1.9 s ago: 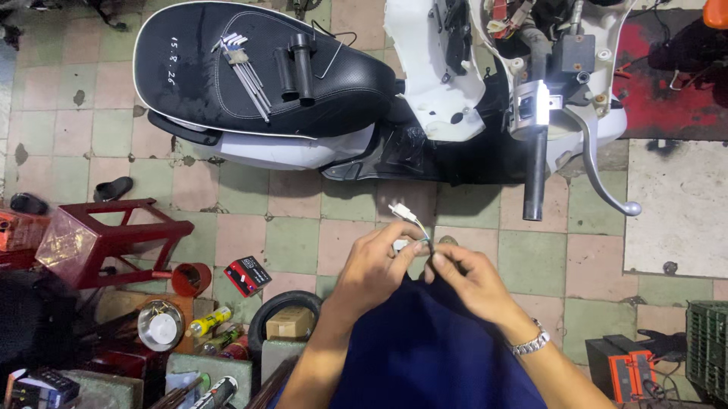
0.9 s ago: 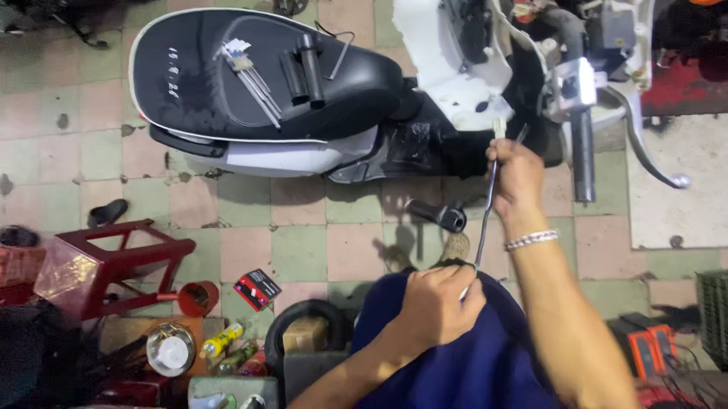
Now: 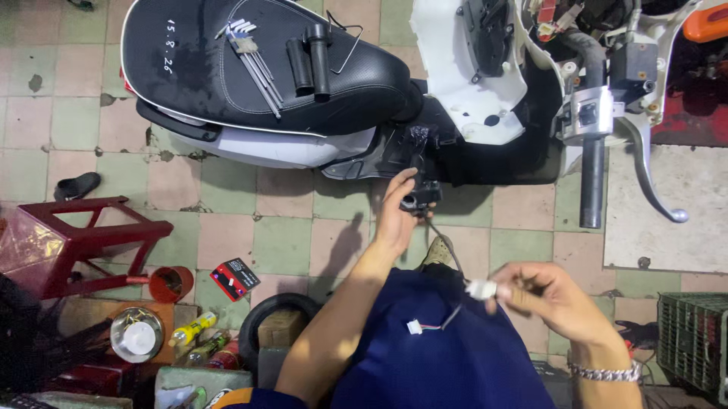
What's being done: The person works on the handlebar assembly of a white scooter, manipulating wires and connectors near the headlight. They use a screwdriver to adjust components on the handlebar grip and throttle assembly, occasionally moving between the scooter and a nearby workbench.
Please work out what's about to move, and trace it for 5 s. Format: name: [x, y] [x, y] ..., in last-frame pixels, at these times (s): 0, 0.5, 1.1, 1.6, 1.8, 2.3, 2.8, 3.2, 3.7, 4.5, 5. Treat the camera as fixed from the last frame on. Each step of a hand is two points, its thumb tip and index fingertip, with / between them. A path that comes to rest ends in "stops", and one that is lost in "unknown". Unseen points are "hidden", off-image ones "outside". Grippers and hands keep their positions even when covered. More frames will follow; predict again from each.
black throttle grip with cable and white connectors: [421, 195] [403, 195] [389, 231] [379, 228] [393, 232] [401, 235] [398, 235] [412, 243] [419, 242] [380, 239] [367, 234]
long metal hex key: [486, 205] [493, 219] [399, 222] hidden hidden hidden [406, 218] [416, 221] [425, 220] [430, 234] [416, 248]
left hand: [405, 180]/[415, 171] [375, 190]/[400, 191] [351, 196]/[372, 218] [352, 207]/[372, 208] [362, 215]/[379, 208] [370, 218]/[386, 206] [359, 201]/[372, 215] [367, 207]/[379, 213] [374, 201]/[393, 206] [349, 182]/[393, 197] [337, 184]/[379, 207]
right hand: [500, 292]/[489, 297] [474, 215]/[465, 206] [386, 244]/[389, 223] [385, 253]/[383, 228] [395, 249]/[392, 217] [398, 247]/[396, 211] [396, 247]/[401, 227] [405, 237]/[406, 233] [412, 231]/[411, 229] [418, 221]/[411, 232] [413, 233]/[405, 246]

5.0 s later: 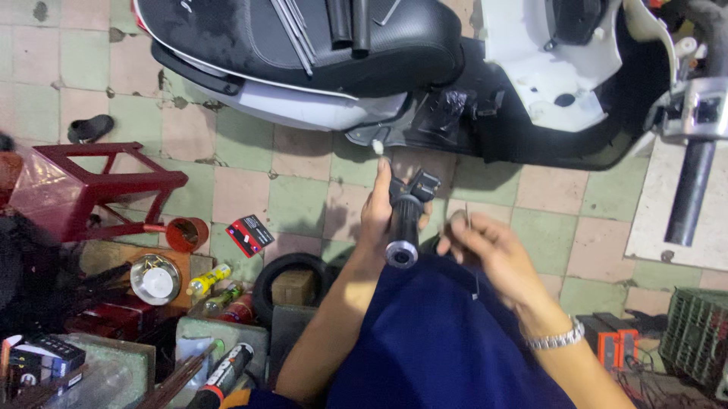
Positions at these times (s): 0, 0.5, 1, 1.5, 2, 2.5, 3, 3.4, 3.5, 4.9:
black throttle grip with cable and white connectors: [406, 220] [357, 200] [319, 143] [339, 152] [596, 291] outside outside outside outside outside
long metal hex key: [470, 250] [403, 128] outside outside outside hidden hidden hidden hidden hidden
left hand: [377, 162]/[422, 191] [328, 155]/[370, 173] [284, 103]/[324, 109] [340, 98]/[359, 130] [635, 264]/[618, 290] outside outside outside outside outside
right hand: [458, 225]/[446, 237] [404, 159]/[412, 175] [315, 30]/[320, 8] [369, 96]/[372, 101] [623, 297]/[614, 290] outside outside outside outside outside

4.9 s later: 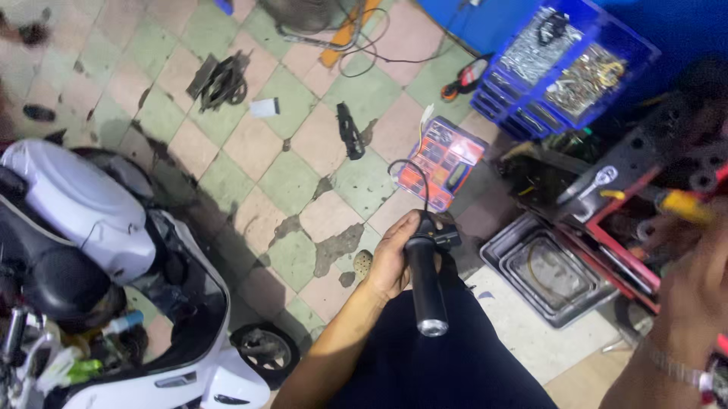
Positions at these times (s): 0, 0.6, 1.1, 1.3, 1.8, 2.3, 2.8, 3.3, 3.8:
black throttle grip with cable and white connectors: [427, 276] [311, 308] [382, 278] [427, 269] [448, 243] [373, 244] [306, 267] [267, 278] [184, 297]
screwdriver with yellow and black handle: [682, 206] [413, 290] [694, 239] hidden hidden hidden hidden hidden hidden
screwdriver with yellow and red handle: hidden hidden hidden hidden hidden [498, 254] [384, 267] [330, 267] [219, 309]
left hand: [413, 214]/[435, 224] [270, 258]/[300, 257] [375, 225]/[397, 237] [419, 214]/[443, 227] [431, 193]/[463, 213] [341, 201]/[368, 202] [259, 230]/[287, 223] [221, 242]/[246, 236] [139, 277]/[162, 268]
right hand: [703, 218]/[686, 219] [442, 287]/[447, 290] [700, 241]/[706, 241] [678, 194]/[680, 198] [600, 180]/[624, 189] [554, 281]/[552, 255] [416, 284]/[418, 260] [357, 277]/[358, 262] [235, 329]/[232, 311]

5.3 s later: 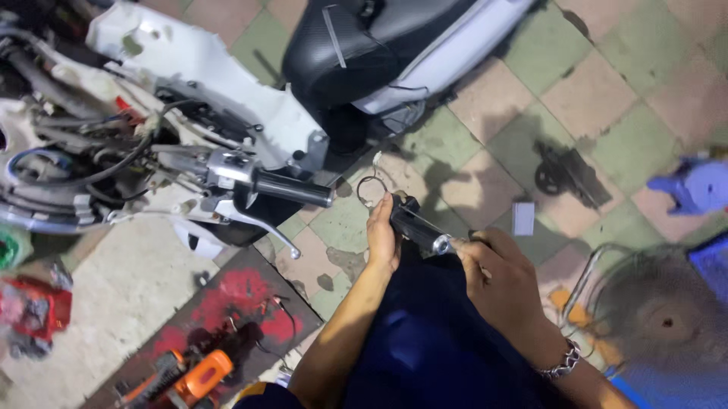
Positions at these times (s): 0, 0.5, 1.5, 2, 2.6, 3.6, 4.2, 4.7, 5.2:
black throttle grip with cable and white connectors: [416, 227] [450, 155] outside outside outside outside outside outside outside
screwdriver with yellow and red handle: [453, 239] [527, 124] outside outside outside outside outside outside outside
left hand: [385, 194]/[400, 193] [399, 130]/[414, 125] outside outside outside outside outside outside outside
right hand: [461, 250]/[462, 239] [524, 123]/[532, 117] outside outside outside outside outside outside outside

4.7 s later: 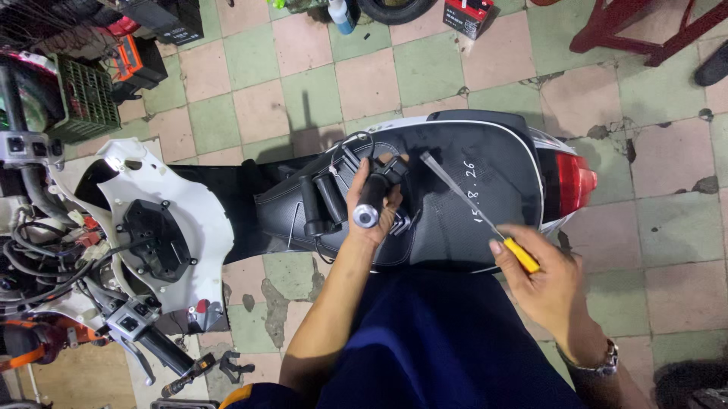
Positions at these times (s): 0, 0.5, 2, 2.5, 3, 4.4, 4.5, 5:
black throttle grip with cable and white connectors: [375, 193] [380, 202] [424, 219] [412, 213] [411, 211] [419, 209] stops
screwdriver with yellow and red handle: [487, 223] [472, 231] [471, 231] [465, 220] [471, 218] [480, 210] stops
left hand: [363, 161]/[390, 158] [368, 163]/[399, 159] [400, 173]/[410, 175] [386, 169]/[396, 168] [381, 169]/[395, 169] [389, 168]/[402, 170] stops
right hand: [493, 242]/[499, 223] [475, 242]/[480, 227] [475, 246]/[478, 226] [484, 226]/[471, 248] [482, 222]/[484, 218] [490, 220]/[510, 197] [497, 213]/[509, 198] [483, 224]/[516, 191]

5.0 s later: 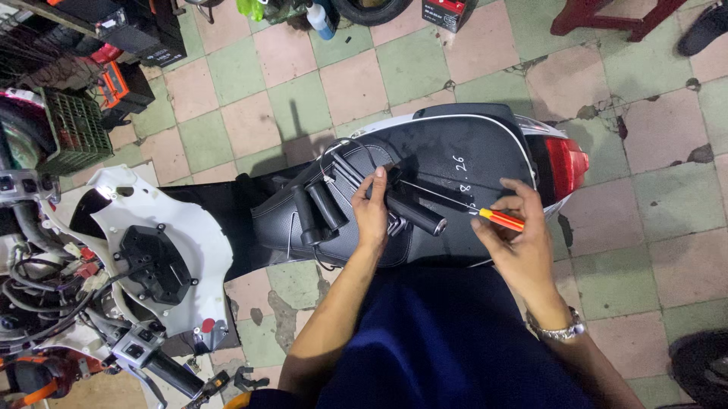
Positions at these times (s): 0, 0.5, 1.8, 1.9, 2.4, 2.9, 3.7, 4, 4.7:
black throttle grip with cable and white connectors: [412, 209] [412, 209] [434, 217] [428, 218] [394, 217] [368, 217] [379, 245] [387, 235] [414, 204]
screwdriver with yellow and red handle: [471, 208] [467, 221] [511, 208] [510, 196] [494, 189] [473, 189] stops
left hand: [379, 170]/[390, 170] [382, 171]/[392, 170] [415, 178]/[431, 175] [405, 176]/[425, 174] [371, 175]/[401, 175] [359, 187]/[367, 193] [372, 228]/[370, 238] [348, 220]/[339, 205] [351, 223]/[346, 208]
right hand: [476, 217]/[507, 181] [477, 227]/[474, 223] [515, 228]/[519, 215] [510, 216]/[516, 203] [484, 206]/[504, 184] [396, 191]/[401, 180] [406, 204]/[391, 194] [405, 195]/[383, 206] [412, 183]/[379, 207]

